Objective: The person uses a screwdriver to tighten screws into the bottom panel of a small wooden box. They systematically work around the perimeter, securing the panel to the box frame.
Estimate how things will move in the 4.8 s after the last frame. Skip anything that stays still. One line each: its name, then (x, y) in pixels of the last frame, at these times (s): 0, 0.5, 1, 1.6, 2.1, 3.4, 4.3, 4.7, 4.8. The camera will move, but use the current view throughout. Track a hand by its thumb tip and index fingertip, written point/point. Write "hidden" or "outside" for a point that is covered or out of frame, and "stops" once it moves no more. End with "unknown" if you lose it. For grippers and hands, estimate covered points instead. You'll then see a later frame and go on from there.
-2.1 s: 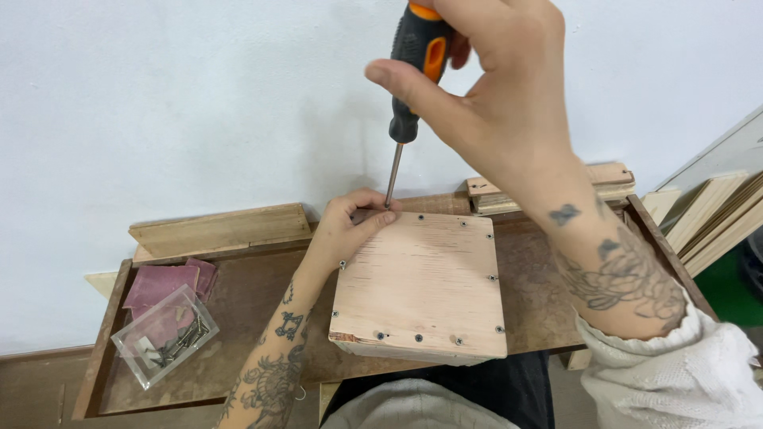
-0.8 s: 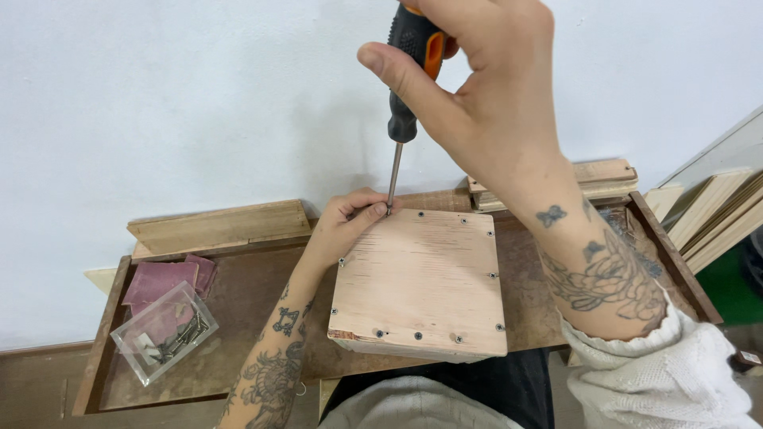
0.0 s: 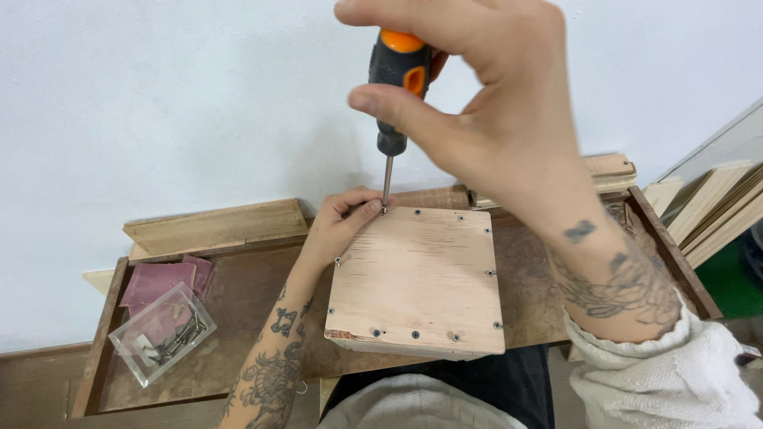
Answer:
black and orange screwdriver: (395, 114) (396, 109) (389, 115) (379, 116) (388, 99) (349, 95) (390, 94) (386, 110) (394, 93)
left hand: (379, 203)/(392, 200) (370, 197)/(389, 198) (362, 195)/(385, 190) (349, 179)/(360, 158) (426, 40)/(414, 47) outside/(331, 9) outside/(403, 20) outside/(379, 50) outside/(415, 34)
right hand: (347, 82)/(346, 19) (335, 71)/(359, 23) (334, 83)/(358, 45) (346, 93)/(336, 1) (499, 250)/(452, 148) (476, 345)/(458, 326) stops

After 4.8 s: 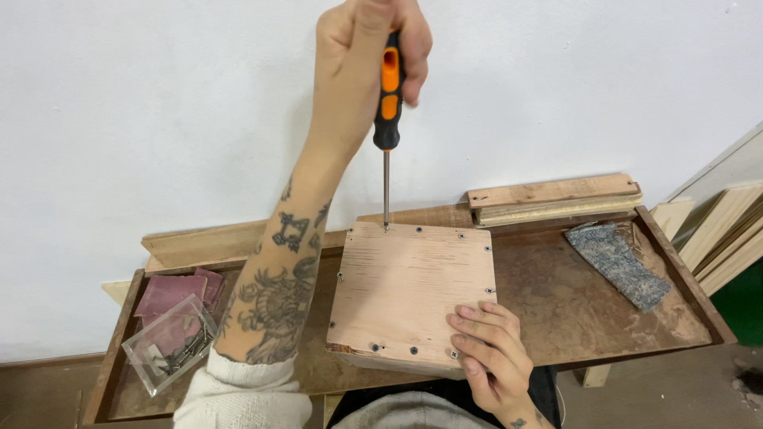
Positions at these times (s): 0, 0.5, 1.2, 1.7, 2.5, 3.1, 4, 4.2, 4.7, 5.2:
black and orange screwdriver: (387, 117) (387, 124) (393, 107) (394, 112) (382, 124) (388, 127) (380, 131) (400, 125) (379, 113) (358, 131)
left hand: outside/(407, 65) outside/(400, 57) (391, 9)/(410, 23) outside/(409, 49) outside/(397, 53) outside/(396, 61) outside/(384, 65) (415, 2)/(424, 53) outside/(388, 40) outside/(329, 66)

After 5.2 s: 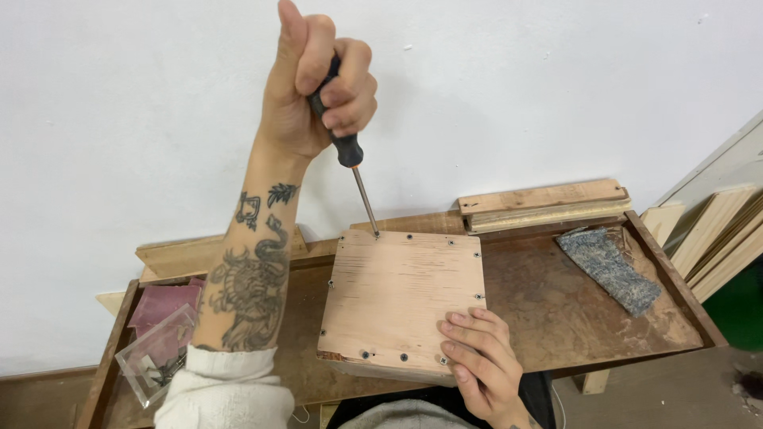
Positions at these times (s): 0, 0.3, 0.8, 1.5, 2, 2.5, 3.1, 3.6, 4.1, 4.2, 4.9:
black and orange screwdriver: (343, 141) (339, 136) (343, 132) (349, 138) (355, 141) (352, 141) (345, 136) (352, 139) (361, 142) (359, 142) (347, 155)
left hand: (301, 5)/(315, 79) (312, 8)/(323, 65) (315, 26)/(336, 56) (325, 33)/(349, 74) (340, 38)/(362, 76) (337, 40)/(358, 76) (320, 34)/(337, 73) (349, 52)/(365, 57) (358, 69)/(374, 57) (359, 69)/(374, 59) (345, 67)/(342, 104)

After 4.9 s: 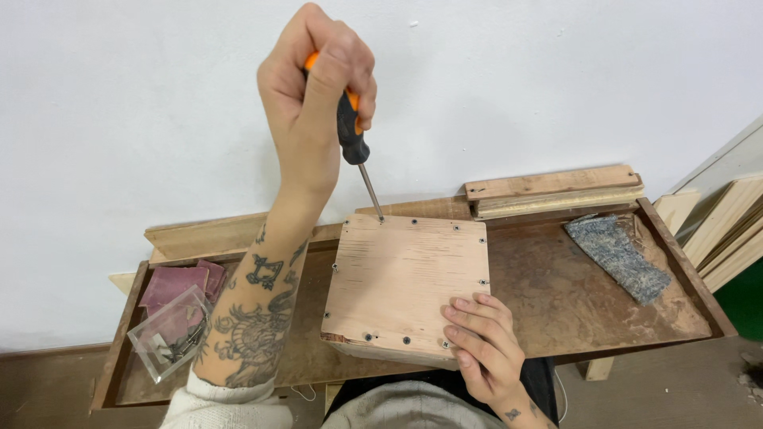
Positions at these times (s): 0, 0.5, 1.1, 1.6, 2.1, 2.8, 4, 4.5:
black and orange screwdriver: (349, 131) (350, 109) (338, 133) (358, 145) (346, 117) (335, 114) (366, 112) (378, 104)
small metal screw: (381, 218) (380, 217) (370, 218) (360, 218) (368, 215) (372, 214) (377, 216) (381, 218)
left hand: (346, 35)/(344, 77) outside/(343, 45) (311, 13)/(300, 80) (354, 46)/(369, 97) (313, 20)/(352, 46) (276, 8)/(306, 49) (382, 18)/(391, 41) outside/(397, 30)

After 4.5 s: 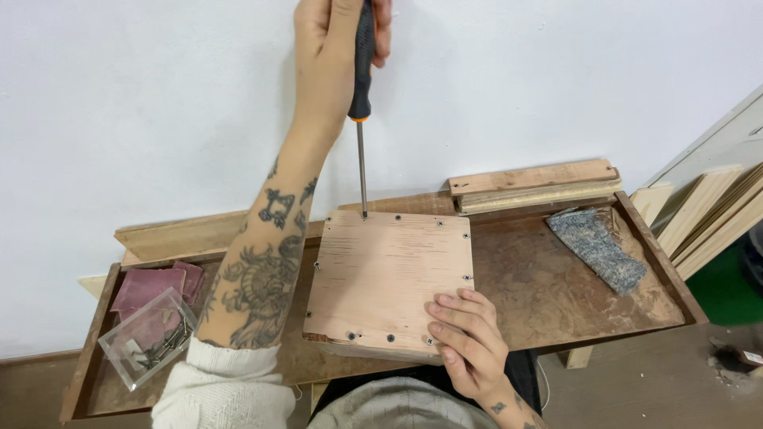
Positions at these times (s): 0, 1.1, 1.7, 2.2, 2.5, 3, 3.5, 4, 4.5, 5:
black and orange screwdriver: (360, 95) (312, 118) (324, 99) (339, 124) (353, 121) (337, 122) (349, 117) (342, 109) (331, 125) (348, 116)
small metal screw: (365, 214) (353, 218) (355, 215) (353, 219) (357, 215) (354, 217) stops
left hand: outside/(379, 16) outside/(296, 39) outside/(321, 2) (311, 12)/(329, 59) (363, 34)/(386, 52) (301, 12)/(321, 54) (353, 14)/(353, 57) (360, 7)/(364, 47) (314, 46)/(326, 65) (367, 20)/(362, 51)

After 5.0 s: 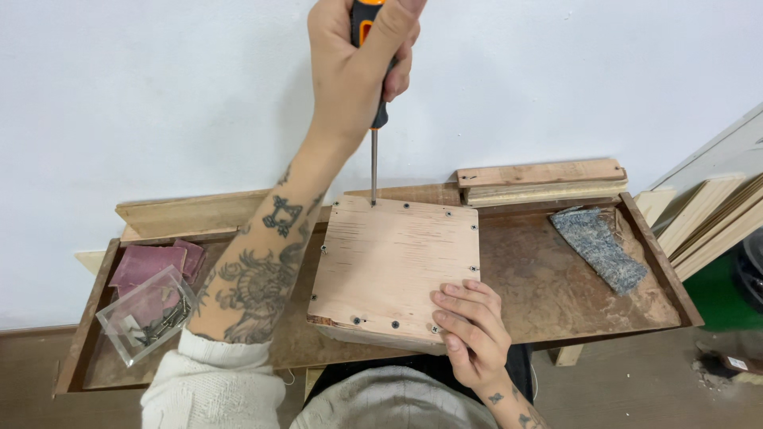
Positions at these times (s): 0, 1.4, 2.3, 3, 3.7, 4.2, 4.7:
black and orange screwdriver: (376, 98) (364, 112) (271, 150) (281, 196) (284, 156) (284, 130) (237, 149)
left hand: outside/(395, 32) (347, 41)/(352, 49) (265, 39)/(266, 50) (341, 133)/(330, 128) (291, 66)/(275, 79) (292, 28)/outside (130, 82)/(161, 74)

